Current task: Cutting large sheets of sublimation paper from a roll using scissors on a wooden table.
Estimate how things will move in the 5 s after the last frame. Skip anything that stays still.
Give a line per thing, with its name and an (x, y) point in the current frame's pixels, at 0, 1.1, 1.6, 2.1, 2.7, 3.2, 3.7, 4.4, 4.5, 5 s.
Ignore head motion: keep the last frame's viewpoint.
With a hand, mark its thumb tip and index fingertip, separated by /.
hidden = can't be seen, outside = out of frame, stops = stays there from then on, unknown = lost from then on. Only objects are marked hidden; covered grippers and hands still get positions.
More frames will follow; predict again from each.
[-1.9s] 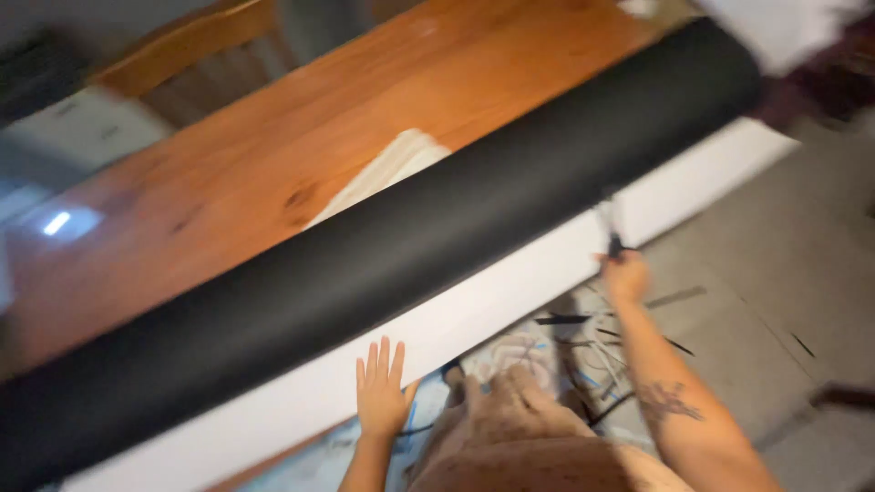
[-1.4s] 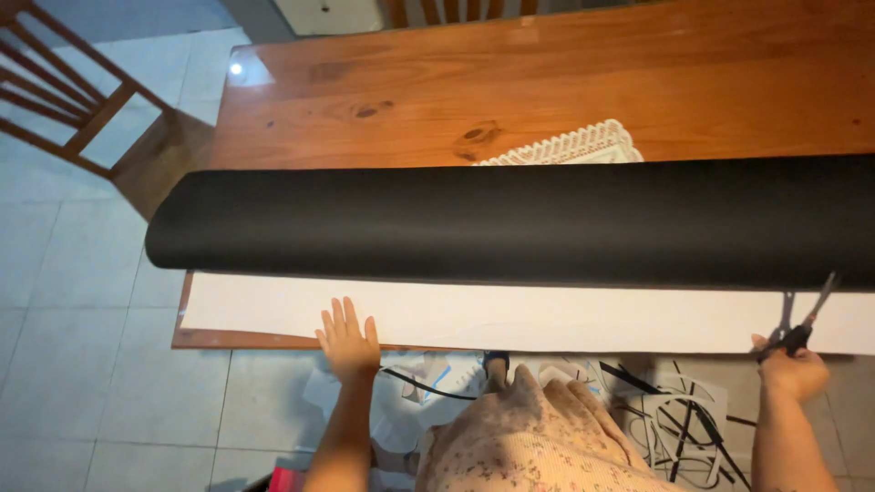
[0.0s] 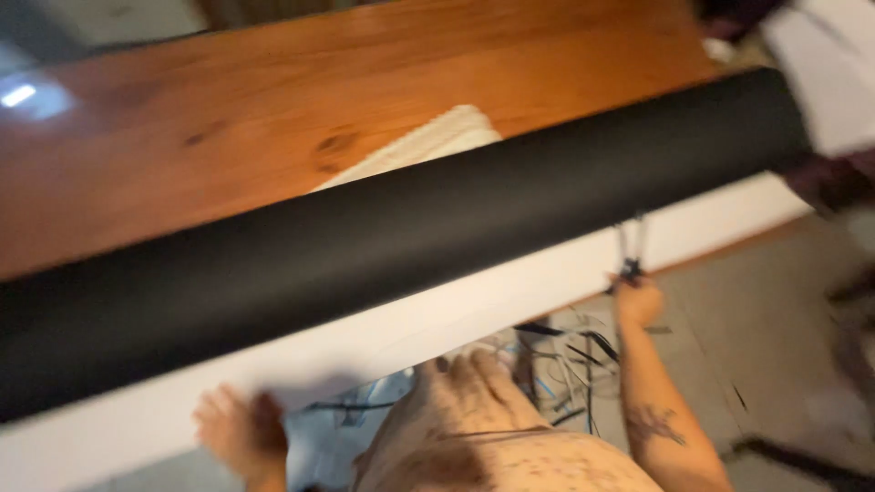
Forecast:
red and black scissors: (630, 260) (630, 255) (646, 266) (469, 291) (209, 244) (177, 249) (300, 300) (301, 306) (276, 322) (174, 336)
large black and white paper roll: (403, 267) (497, 229) (414, 261) (350, 282) (180, 270) (112, 229) (205, 170) (167, 177) (153, 198) (315, 174)
right hand: (613, 275)/(627, 280) (608, 279)/(617, 289) (619, 283)/(633, 288) (489, 309)/(487, 274) (214, 255)/(222, 225) (184, 263)/(192, 235) (311, 319)/(316, 282) (300, 337)/(320, 321) (279, 354)/(298, 324) (177, 366)/(205, 351)

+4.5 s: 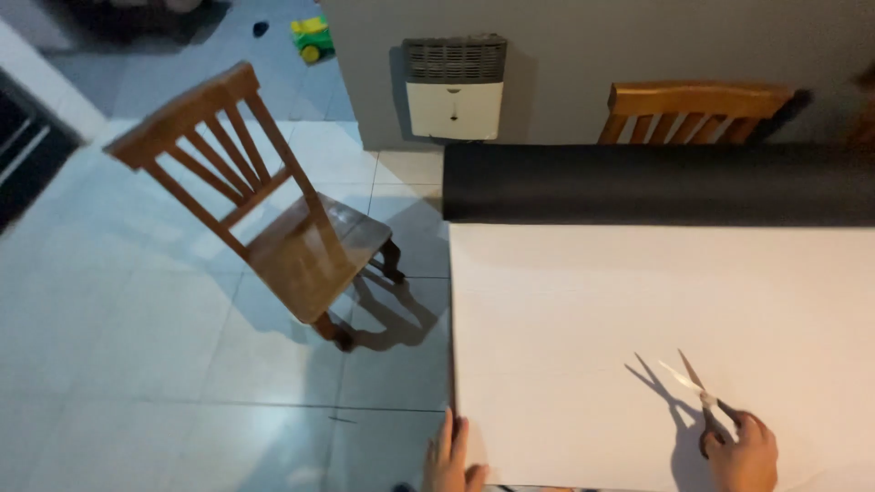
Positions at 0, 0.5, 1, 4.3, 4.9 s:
red and black scissors: (707, 400) (606, 379) (599, 374) stops
large black and white paper roll: (656, 267) (678, 274) (678, 274) (631, 268) (622, 249)
left hand: (484, 463)/(461, 416) (383, 406)/(379, 394) (409, 265)/(410, 263) (440, 154)/(437, 171) (434, 252)/(450, 256)
right hand: (704, 432)/(729, 410) (613, 409)/(626, 403) (576, 432)/(612, 453) (502, 461)/(479, 478) (451, 414)/(459, 410)

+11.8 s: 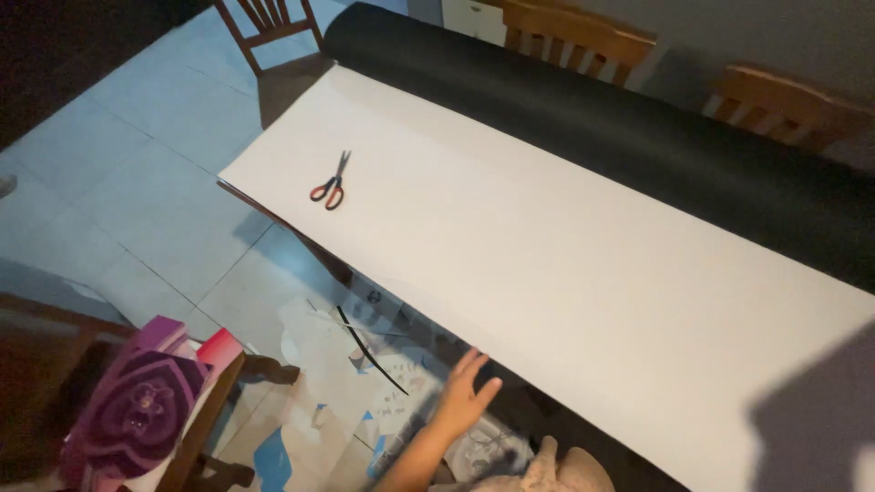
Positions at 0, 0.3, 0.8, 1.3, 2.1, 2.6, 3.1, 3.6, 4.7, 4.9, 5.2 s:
red and black scissors: (334, 183) (334, 183) hidden hidden (330, 186) (350, 199) (317, 178) (321, 184) (323, 179) stops
cut white sheet with black backing: hidden (481, 310) (283, 245) (288, 146) (297, 154) (291, 143) (276, 130) (267, 119) (289, 143) stops
left hand: (497, 380)/(488, 356) (390, 345)/(401, 284) (255, 241)/(274, 228) (247, 142)/(249, 138) (265, 150)/(268, 147) (256, 140)/(258, 134) (227, 117)/(248, 138) (220, 114)/(240, 137) (237, 165)/(238, 163) stops
right hand: (523, 463)/(556, 434) (423, 363)/(423, 332) (344, 247)/(333, 251) (328, 182)/(353, 174) (320, 198)/(332, 196) (332, 212)/(346, 220) (302, 191)/(313, 193) (306, 196)/(318, 197) (306, 190)/(315, 197) stops

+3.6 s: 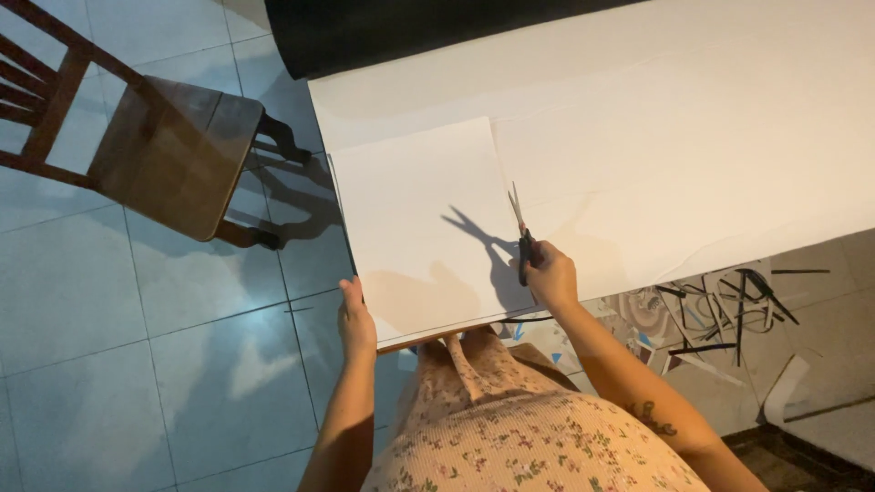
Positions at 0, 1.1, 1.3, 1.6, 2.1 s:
red and black scissors: (524, 238) (527, 230) (529, 232) (532, 230) (484, 255)
left hand: (342, 282)/(356, 279) (369, 309)/(365, 306) (371, 311)/(367, 308) (370, 309)/(366, 306) (325, 322)/(324, 313)
right hand: (523, 265)/(527, 253) (521, 259)/(527, 256) (521, 261)/(527, 256) (525, 260)/(529, 255) (480, 284)/(481, 275)

